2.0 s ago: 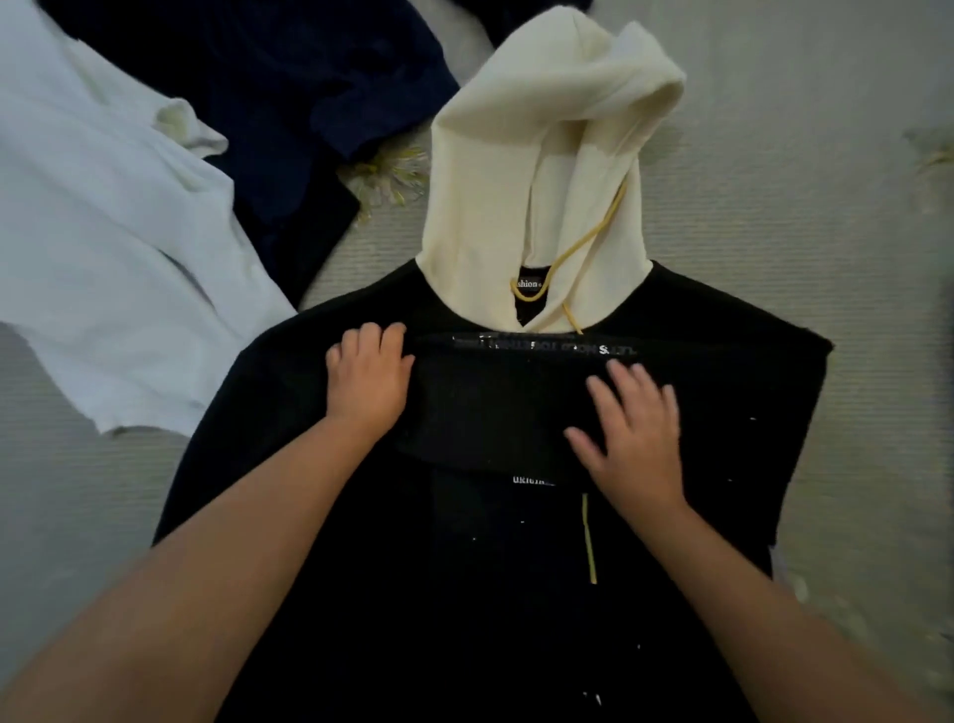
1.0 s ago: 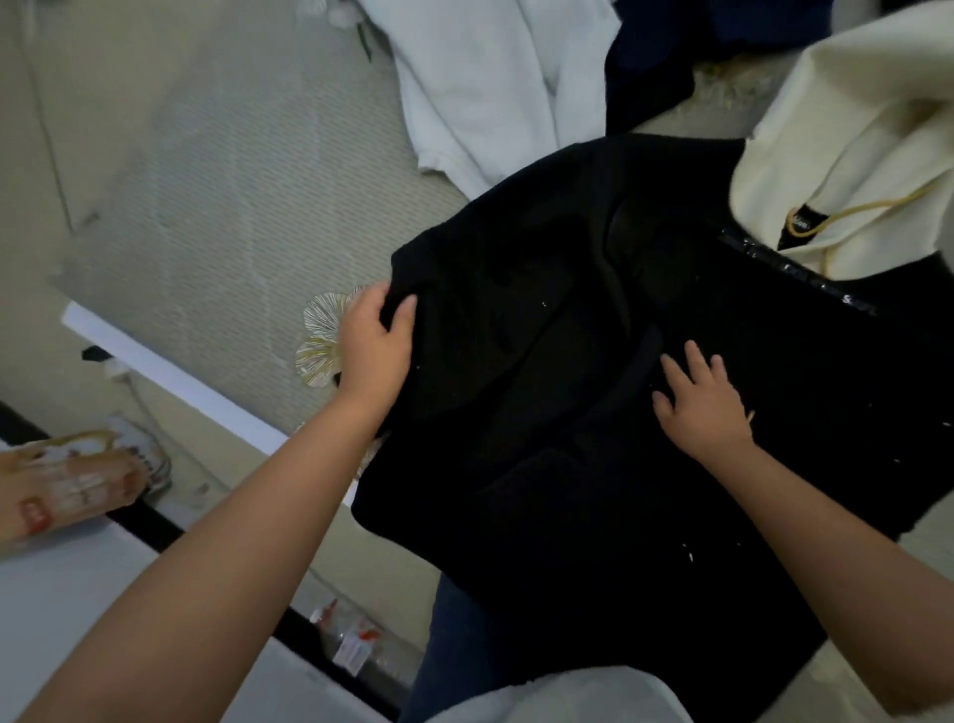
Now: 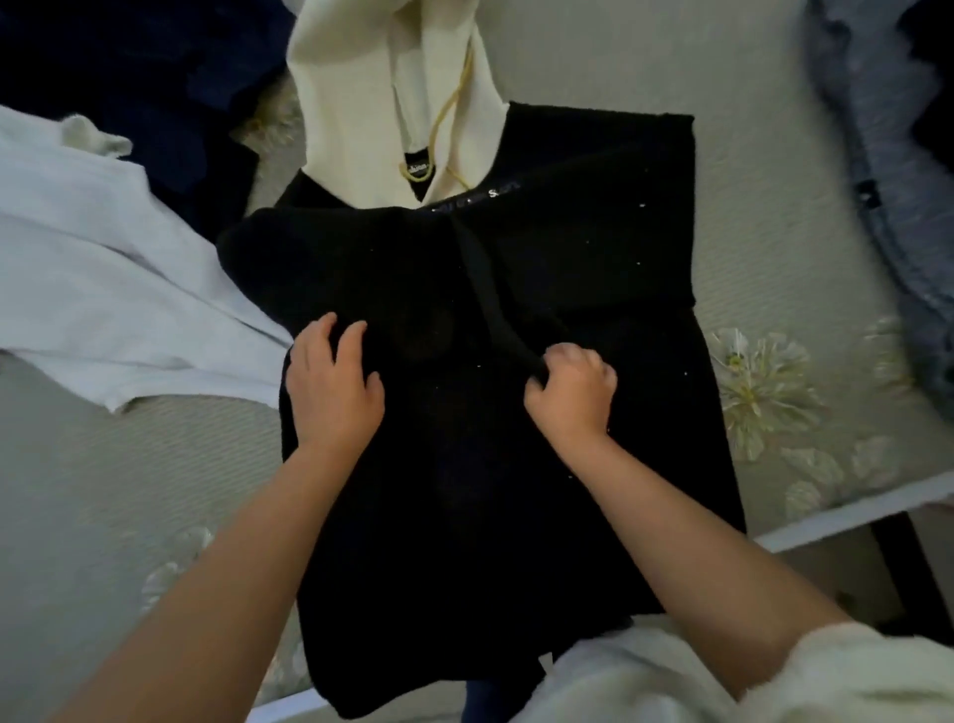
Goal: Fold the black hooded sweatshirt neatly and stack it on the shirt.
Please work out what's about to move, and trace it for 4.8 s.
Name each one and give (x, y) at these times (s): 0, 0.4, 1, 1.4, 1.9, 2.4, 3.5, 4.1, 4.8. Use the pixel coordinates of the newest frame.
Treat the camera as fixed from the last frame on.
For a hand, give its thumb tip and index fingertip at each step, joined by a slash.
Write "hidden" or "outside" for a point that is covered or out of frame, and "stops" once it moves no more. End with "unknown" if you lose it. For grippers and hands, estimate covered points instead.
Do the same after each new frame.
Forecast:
black sweatshirt with cream hood: (484, 373) (487, 368) (469, 360) (460, 353) (453, 345) (432, 297) (434, 343) (472, 390) (475, 406)
left hand: (366, 372)/(349, 323) (399, 338)/(387, 298) (242, 224)/(265, 225) (225, 233)/(230, 225) (282, 227)/(258, 187) (319, 174)/(283, 152) (276, 192)/(336, 203) (379, 340)/(391, 328) (456, 424)/(426, 397)
right hand: (529, 373)/(541, 358) (667, 214)/(691, 181) (625, 203)/(627, 194) (565, 203)/(579, 179) (523, 211)/(538, 172) outside (490, 292)/(488, 289) (516, 294)/(508, 305) (547, 383)/(521, 335)

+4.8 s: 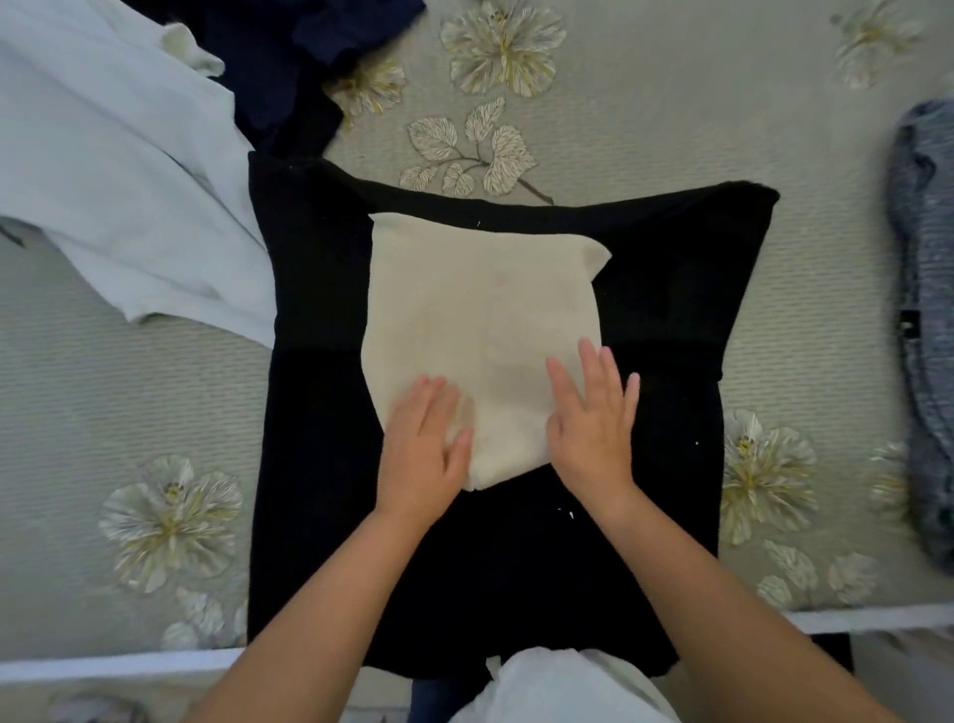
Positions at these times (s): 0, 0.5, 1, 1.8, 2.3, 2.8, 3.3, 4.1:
black sweatshirt with cream hood: (492, 417) (494, 413) (494, 431) (491, 477) (489, 445) (489, 454) (474, 449) (473, 550)
left hand: (470, 430)/(446, 395) (489, 489)/(457, 429) (365, 703)/(392, 612) (357, 637)/(402, 591) (362, 595)/(399, 584) (362, 677)/(371, 621) (347, 687)/(361, 624) (211, 633)/(246, 567)
right hand: (567, 415)/(555, 363) (548, 433)/(545, 384) (519, 692)/(507, 598) (571, 645)/(541, 600) (470, 690)/(493, 588) (576, 661)/(559, 608) (617, 697)/(602, 633) (723, 676)/(693, 617)

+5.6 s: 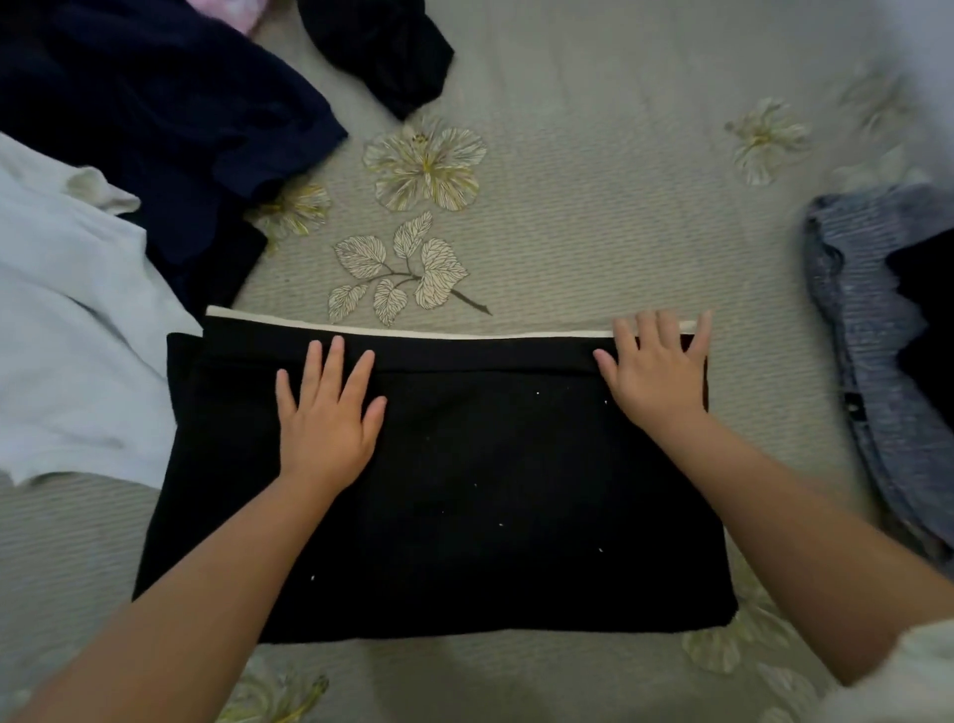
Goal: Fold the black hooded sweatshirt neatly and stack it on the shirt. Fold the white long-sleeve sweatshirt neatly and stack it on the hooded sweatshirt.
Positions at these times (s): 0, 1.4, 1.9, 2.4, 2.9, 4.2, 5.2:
black sweatshirt with cream hood: (444, 477) (544, 619) (683, 630) (727, 643) (736, 612) outside hidden
left hand: (376, 392)/(358, 343) (438, 597)/(430, 586) (513, 502)/(594, 463) (491, 486)/(585, 462) (549, 518)/(601, 500) outside (272, 638)/(263, 507)
right hand: (602, 352)/(629, 327) (727, 644)/(634, 600) (693, 547)/(715, 490) (450, 666)/(545, 616) outside/(675, 711) outside (455, 624)/(460, 513)

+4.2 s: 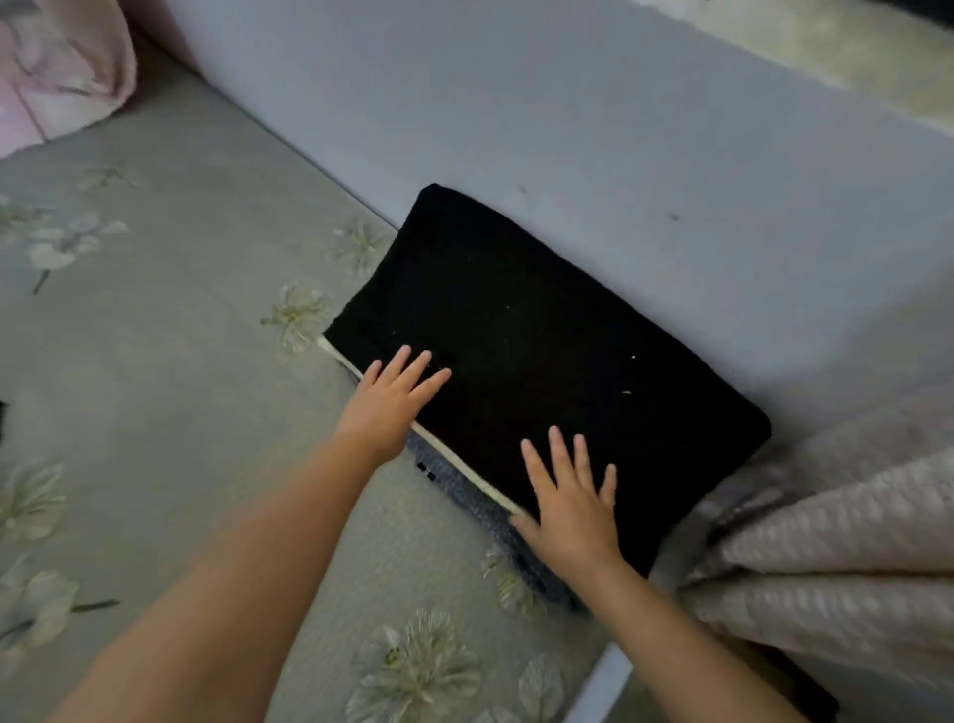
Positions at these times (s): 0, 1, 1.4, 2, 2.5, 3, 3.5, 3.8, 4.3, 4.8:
black sweatshirt with cream hood: (537, 373) (393, 324) stops
left hand: (401, 413)/(448, 354) outside unknown
right hand: (512, 505)/(526, 430) outside unknown

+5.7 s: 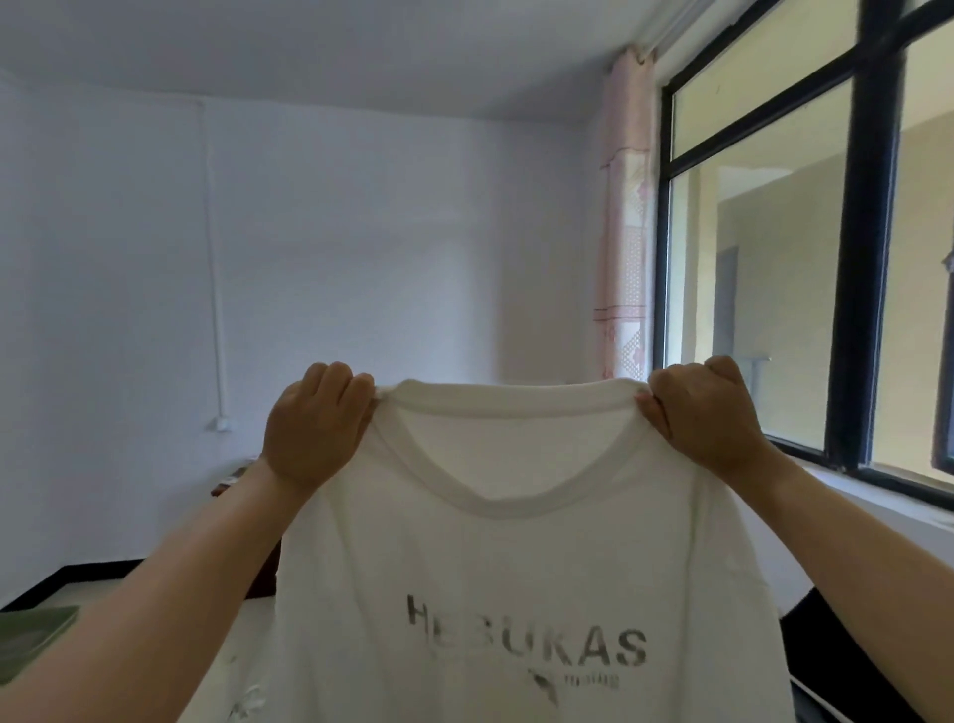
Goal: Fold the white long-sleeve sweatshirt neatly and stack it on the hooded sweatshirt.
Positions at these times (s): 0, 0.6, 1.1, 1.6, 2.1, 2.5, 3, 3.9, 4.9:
white long-sleeve sweatshirt: (529, 656) (466, 657) outside outside outside outside outside outside outside
left hand: (373, 375)/(355, 390) (391, 502)/(388, 501) outside outside outside outside outside outside outside
right hand: (645, 370)/(666, 394) (515, 490)/(532, 507) outside outside outside outside outside outside (346, 719)/(350, 703)

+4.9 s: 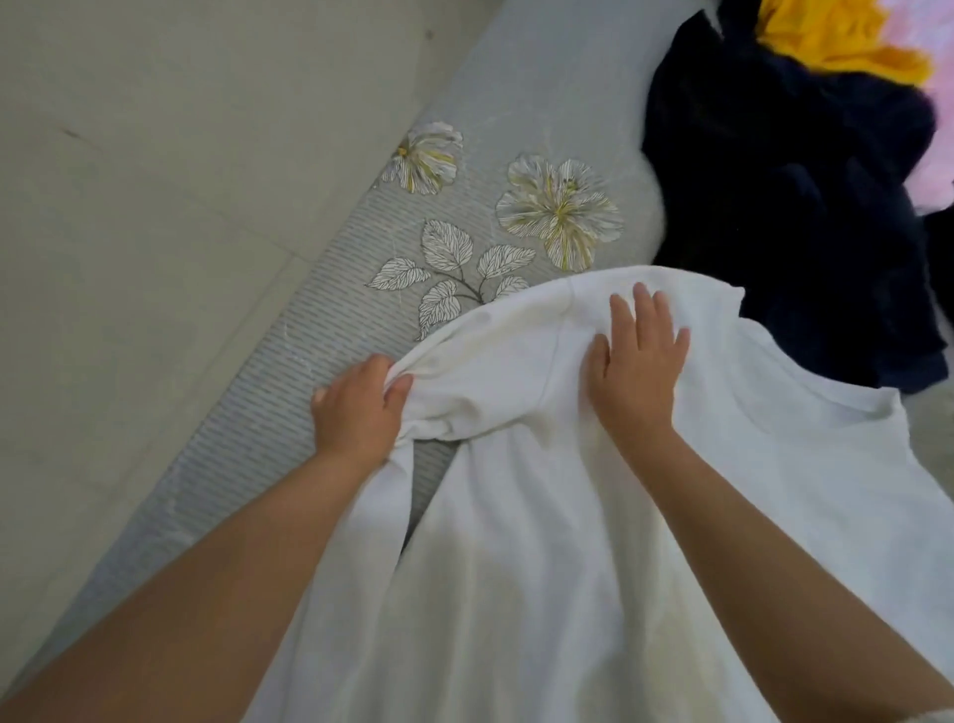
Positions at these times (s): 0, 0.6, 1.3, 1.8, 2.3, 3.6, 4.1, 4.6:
white long-sleeve sweatshirt: (656, 596) (670, 661) outside outside outside (738, 688) (700, 658) (717, 628)
left hand: (397, 372)/(381, 379) (301, 581)/(292, 538) outside/(238, 706) outside outside/(16, 674) (612, 511)/(609, 504) (593, 367)/(595, 348) (602, 294)/(594, 291)
right hand: (604, 339)/(617, 307) (505, 528)/(518, 484) outside outside (375, 711)/(394, 626) outside (909, 659)/(912, 669) (936, 570)/(930, 585)

